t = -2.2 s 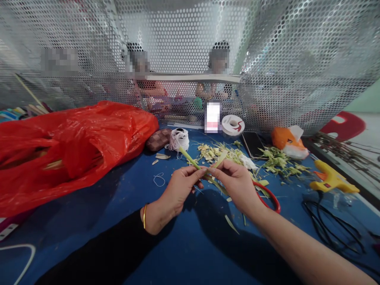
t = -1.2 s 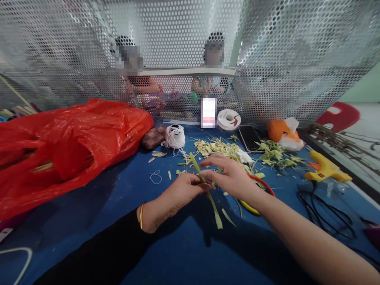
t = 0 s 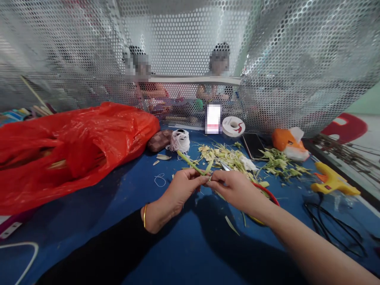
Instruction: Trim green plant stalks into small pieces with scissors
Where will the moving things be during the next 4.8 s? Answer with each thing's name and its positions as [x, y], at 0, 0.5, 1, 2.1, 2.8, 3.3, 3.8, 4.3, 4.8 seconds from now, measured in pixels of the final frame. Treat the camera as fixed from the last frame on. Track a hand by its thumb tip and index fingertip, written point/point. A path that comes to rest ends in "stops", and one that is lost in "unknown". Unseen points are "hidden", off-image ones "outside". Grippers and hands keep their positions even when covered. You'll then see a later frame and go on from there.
green leaf-strip stalk: [204, 173] [202, 173] [206, 179] [200, 167] [195, 172] [198, 171] [207, 182] [210, 186] [214, 197]
left hand: [214, 175]/[210, 178] [214, 173]/[206, 178] [210, 170]/[212, 184] [207, 171]/[207, 165] [205, 174]/[200, 166] [205, 174]/[202, 168] [218, 181]/[212, 187] [222, 192]/[212, 205] [220, 203]/[210, 214]
right hand: [209, 182]/[215, 191] [211, 184]/[222, 194] [212, 166]/[218, 176] [216, 171]/[220, 183] [202, 186]/[207, 200] [202, 188]/[209, 201] [212, 169]/[215, 176] [209, 177]/[209, 182] [209, 178]/[216, 188]

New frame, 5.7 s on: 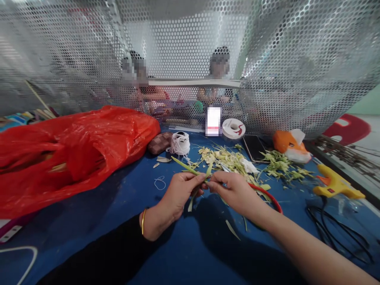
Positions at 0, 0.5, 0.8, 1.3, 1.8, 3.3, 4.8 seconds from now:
green leaf-strip stalk: [202, 176] [202, 179] [202, 177] [208, 185] [209, 186] [204, 177] [202, 178]
left hand: [211, 175]/[208, 185] [208, 173]/[206, 181] [214, 181]/[208, 182] [214, 182]/[213, 190] [217, 185]/[214, 190] [211, 176]/[204, 175] [210, 175]/[201, 179]
right hand: [209, 182]/[217, 193] [211, 184]/[217, 194] [210, 185]/[217, 195] [211, 172]/[216, 183] [213, 170]/[218, 181] [212, 178]/[213, 186] [206, 183]/[205, 185]

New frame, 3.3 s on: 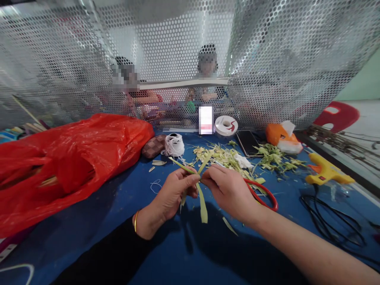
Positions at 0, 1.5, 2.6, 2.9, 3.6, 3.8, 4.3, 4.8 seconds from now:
right hand: [205, 178]/[206, 186] [200, 184]/[199, 186] [201, 183]/[197, 184] [201, 186]/[200, 188] [204, 178]/[202, 177] [203, 177]/[203, 178] [207, 177]/[207, 177] [205, 174]/[204, 171]

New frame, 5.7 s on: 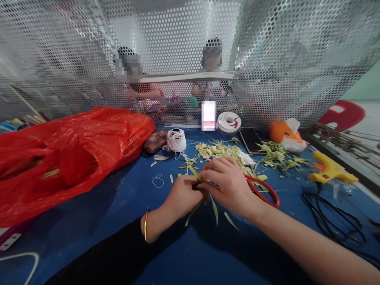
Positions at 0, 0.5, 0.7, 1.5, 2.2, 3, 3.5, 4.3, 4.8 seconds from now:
green leaf-strip stalk: [201, 184] [201, 191] [201, 189] [188, 176] [191, 173] [199, 176] [197, 177] [200, 176] [202, 175]
left hand: [203, 193]/[209, 200] [208, 194]/[208, 206] [209, 190]/[208, 194] [195, 167]/[197, 165] [197, 168]/[198, 166] [202, 174]/[203, 178] [195, 173]/[198, 175] [209, 171]/[209, 174] [205, 174]/[203, 172]
right hand: [201, 180]/[200, 179] [204, 182]/[200, 189] [203, 183]/[200, 187] [200, 194]/[193, 192] [200, 194]/[187, 189] [202, 173]/[207, 179] [211, 179]/[197, 179] [203, 174]/[208, 178] [202, 173]/[207, 172]

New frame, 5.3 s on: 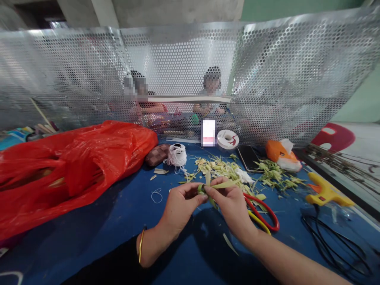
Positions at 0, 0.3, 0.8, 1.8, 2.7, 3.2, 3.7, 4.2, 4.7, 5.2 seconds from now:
green leaf-strip stalk: [205, 188] [204, 189] [205, 190] [202, 190] [202, 189] [203, 191] [204, 190] [207, 194] [214, 205] [218, 223]
left hand: [210, 196]/[209, 187] [208, 195]/[207, 189] [203, 190]/[203, 189] [204, 191]/[198, 184] [202, 193]/[197, 190] [205, 196]/[200, 196] [207, 194]/[200, 192] [206, 199]/[207, 183] [214, 209]/[219, 198] [218, 231]/[229, 222]
right hand: [205, 187]/[211, 191] [204, 188]/[209, 195] [210, 189]/[207, 186] [211, 196]/[215, 202] [203, 190]/[206, 186] [203, 192]/[209, 181] [204, 189]/[205, 188] [203, 191]/[207, 191] [210, 172]/[208, 195] [204, 190]/[208, 193]

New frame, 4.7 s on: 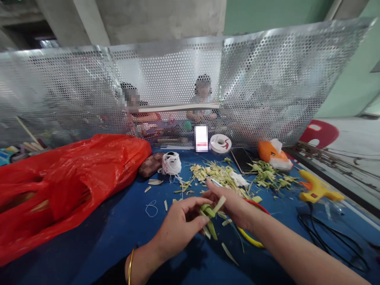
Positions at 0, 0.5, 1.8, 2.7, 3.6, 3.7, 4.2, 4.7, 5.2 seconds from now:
green leaf-strip stalk: [210, 214] [215, 233] [197, 194] [200, 199] [196, 196] [192, 196] [187, 198] [199, 192] [202, 195]
left hand: [210, 219]/[215, 206] [216, 242]/[226, 231] [197, 200]/[199, 184] [198, 201]/[201, 193] [195, 197]/[198, 193] [197, 199]/[197, 193] [192, 198]/[193, 192] [196, 201]/[186, 182] [198, 203]/[195, 193]
right hand: [203, 180]/[204, 203] [198, 199]/[203, 202] [205, 199]/[210, 209] [200, 187]/[203, 198] [195, 196]/[198, 205] [196, 198]/[197, 205] [195, 203]/[196, 212] [197, 191]/[199, 192] [199, 191]/[201, 191]

